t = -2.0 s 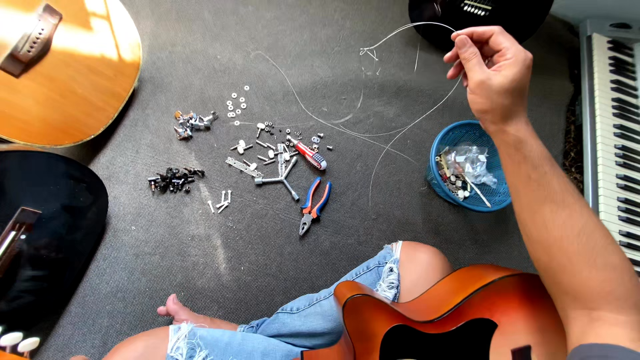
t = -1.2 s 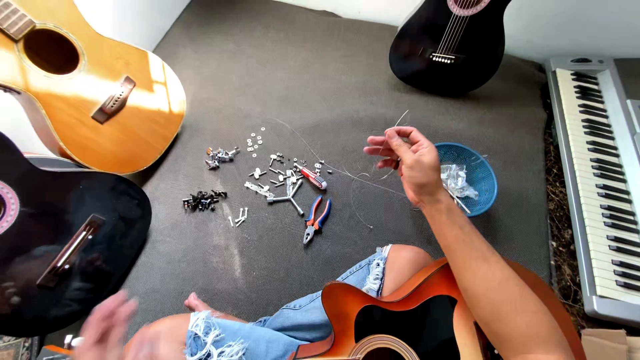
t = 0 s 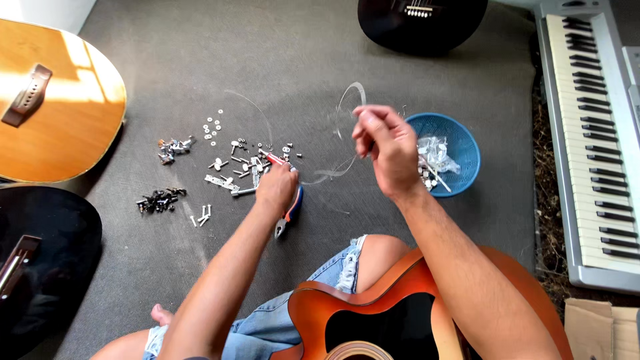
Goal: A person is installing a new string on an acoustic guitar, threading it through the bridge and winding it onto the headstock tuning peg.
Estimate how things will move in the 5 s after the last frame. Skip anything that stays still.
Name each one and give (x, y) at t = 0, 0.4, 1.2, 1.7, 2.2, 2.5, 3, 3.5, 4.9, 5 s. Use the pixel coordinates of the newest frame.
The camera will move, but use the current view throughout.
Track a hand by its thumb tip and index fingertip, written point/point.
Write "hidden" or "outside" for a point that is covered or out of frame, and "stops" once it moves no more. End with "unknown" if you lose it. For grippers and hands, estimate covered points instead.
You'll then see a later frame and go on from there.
long silver guitar string: (358, 105) (437, 79) (373, 92) (322, 135) (295, 109) (255, 113) (263, 150) (349, 129) (326, 146) (344, 136)
thin wavy guitar string: (272, 150) (245, 178) (192, 231) stops
left hand: (291, 183)/(294, 177) (219, 181)/(225, 177) (213, 198)/(227, 169) (303, 137)/(307, 134) (230, 122)/(233, 120) (136, 99)/(143, 102) (265, 132)/(268, 133) (321, 201)/(320, 177) (261, 181)/(271, 178) (252, 183)/(263, 181)
right hand: (364, 111)/(357, 109) (453, 98)/(444, 93) (392, 104)/(382, 103) (339, 133)/(329, 134) (381, 112)/(373, 113) (387, 120)/(387, 115) (285, 187)/(276, 178) (341, 125)/(330, 146) (349, 121)/(344, 132) (366, 112)/(360, 125)

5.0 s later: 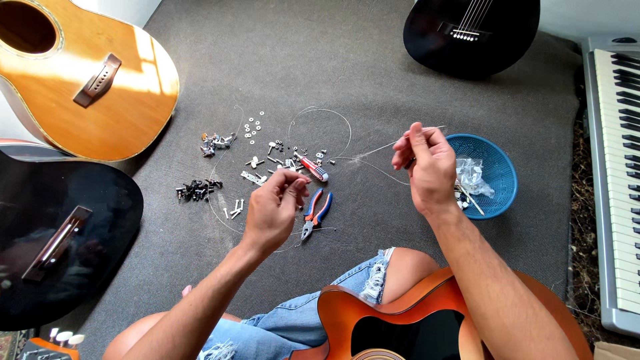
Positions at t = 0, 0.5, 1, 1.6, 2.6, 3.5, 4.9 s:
long silver guitar string: (390, 146) (396, 140) (407, 139) (365, 170) (98, 345) outside (232, 319)
left hand: (300, 181)/(309, 181) (304, 186)/(311, 183) (291, 176)/(289, 165) (326, 193)/(330, 182) outside outside/(117, 357) outside/(308, 313)
right hand: (415, 126)/(406, 137) (424, 122)/(414, 135) (429, 127)/(418, 134) (404, 144)/(394, 152) (272, 292)/(260, 238) outside/(500, 359) (341, 359)/(323, 340)

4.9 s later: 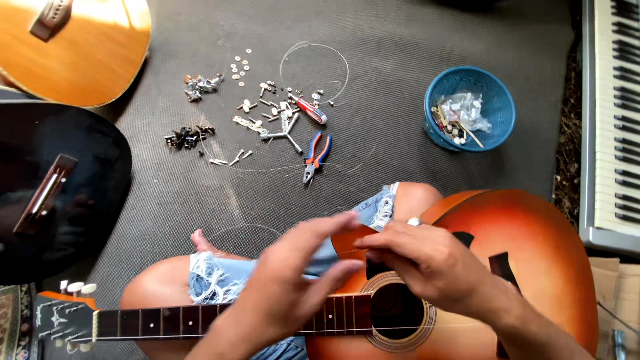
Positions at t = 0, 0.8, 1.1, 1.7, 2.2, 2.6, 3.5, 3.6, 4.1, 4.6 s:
orange sunburst acoustic guitar: (405, 305) (405, 305) (405, 305) (405, 305) (405, 305) (405, 305) (408, 300) (405, 290) (393, 241) (389, 231)
long silver guitar string: (270, 230) (203, 231) (212, 226) (220, 230) (198, 235) (241, 225) (288, 222) (293, 223) (305, 211) (339, 232)
white bridge pin: (246, 155) (246, 155) (244, 159) (229, 159) (411, 223) (438, 233) (611, 272) (598, 255) (548, 160) (519, 206)
left hand: (347, 260)/(347, 219) (343, 270)/(344, 267) (341, 255)/(341, 258) (333, 267)/(343, 262) (318, 252)/(314, 253) (329, 235)/(333, 235) (359, 278)/(359, 269) (355, 275)/(354, 266) (371, 231)/(372, 221) (476, 211)/(475, 209)
right hand: (379, 259)/(360, 244) (250, 150)/(247, 149) (253, 155)/(251, 156) (235, 163)/(238, 160) (412, 225)/(411, 221) (447, 249)/(445, 239) (634, 280)/(615, 281) (624, 259)/(607, 262) (564, 161)/(559, 168) (525, 208)/(532, 199)

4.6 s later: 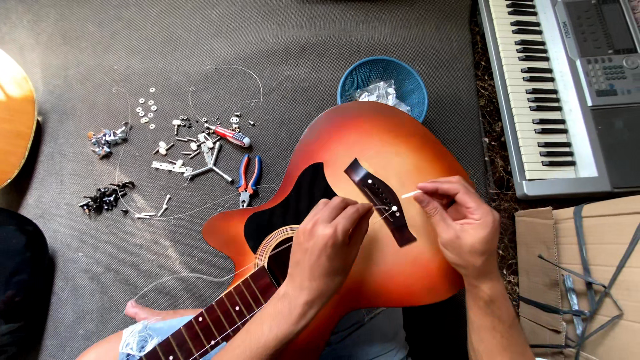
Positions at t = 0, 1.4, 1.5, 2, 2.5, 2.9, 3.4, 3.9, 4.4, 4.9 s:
long silver guitar string: (230, 277) (236, 276) (235, 277) (235, 278) (235, 278) (233, 279) (232, 279) (234, 276) (224, 300) outside
white bridge pin: (410, 195) (398, 204) (394, 206) (392, 208) (392, 209) (390, 210) (389, 212) (384, 212) stops
left hand: (368, 213)/(367, 211) (373, 221)/(381, 207) (375, 219)/(381, 207) (380, 215)/(381, 210) (375, 216)/(377, 221) (375, 216)/(377, 222) (372, 217)/(377, 220) (365, 223)/(368, 227) (278, 288)/(280, 276) outside
right hand: (416, 195)/(419, 185) (402, 207)/(407, 202) (400, 209)/(403, 204) (397, 213)/(396, 206) (398, 213)/(395, 208) (395, 212)/(393, 208) (394, 213)/(392, 207) (388, 219)/(387, 209) (390, 228)/(393, 212) (384, 221)/(390, 208)

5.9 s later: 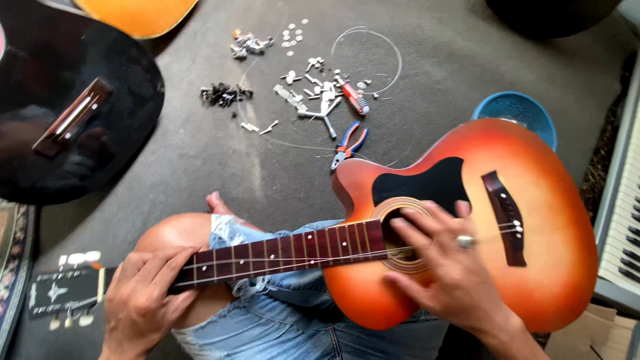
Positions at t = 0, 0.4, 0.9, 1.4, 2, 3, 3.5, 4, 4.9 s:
orange sunburst acoustic guitar: (400, 238) (396, 239) (456, 282) (422, 262) (363, 211) (340, 194) (332, 190) (353, 171) (334, 167)
long silver guitar string: (230, 262) (262, 268) (287, 258) (307, 225) (294, 219) (225, 188) (180, 154) (235, 124) (212, 112)
left hand: (196, 278)/(190, 249) (177, 271)/(182, 250) (262, 239)/(272, 211) (306, 209)/(313, 195) (295, 221)/(297, 202) (212, 197)/(231, 194) (161, 157)/(169, 140) (218, 75)/(228, 71) (195, 80)/(200, 75)
right hand: (388, 269)/(400, 219) (310, 289)/(320, 243) (368, 300)/(382, 260) (384, 281)/(396, 243) (349, 240)/(349, 205) (349, 237)/(346, 206) (349, 230)/(342, 206) (384, 224)/(377, 200) (217, 104)/(210, 95)

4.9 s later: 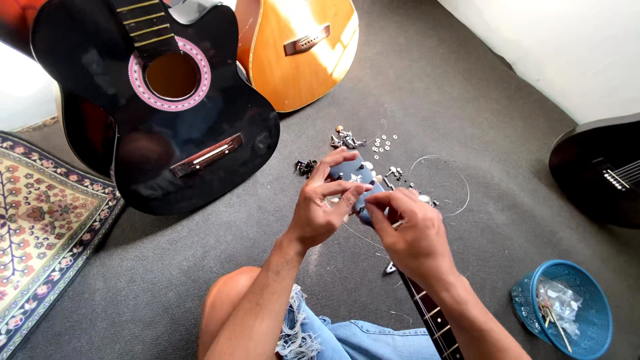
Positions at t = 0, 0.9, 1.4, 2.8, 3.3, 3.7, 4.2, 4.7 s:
orange sunburst acoustic guitar: (412, 280) (408, 264) stops
left hand: (365, 189)/(371, 187) (348, 187)/(356, 178) (348, 188)/(356, 179) (362, 202)/(358, 177) (358, 198)/(360, 182) (356, 198)/(360, 179) stops
right hand: (368, 209)/(368, 201) (373, 189)/(367, 184) (363, 197)/(364, 192) (366, 195)/(374, 202) (363, 197)/(368, 196) stops

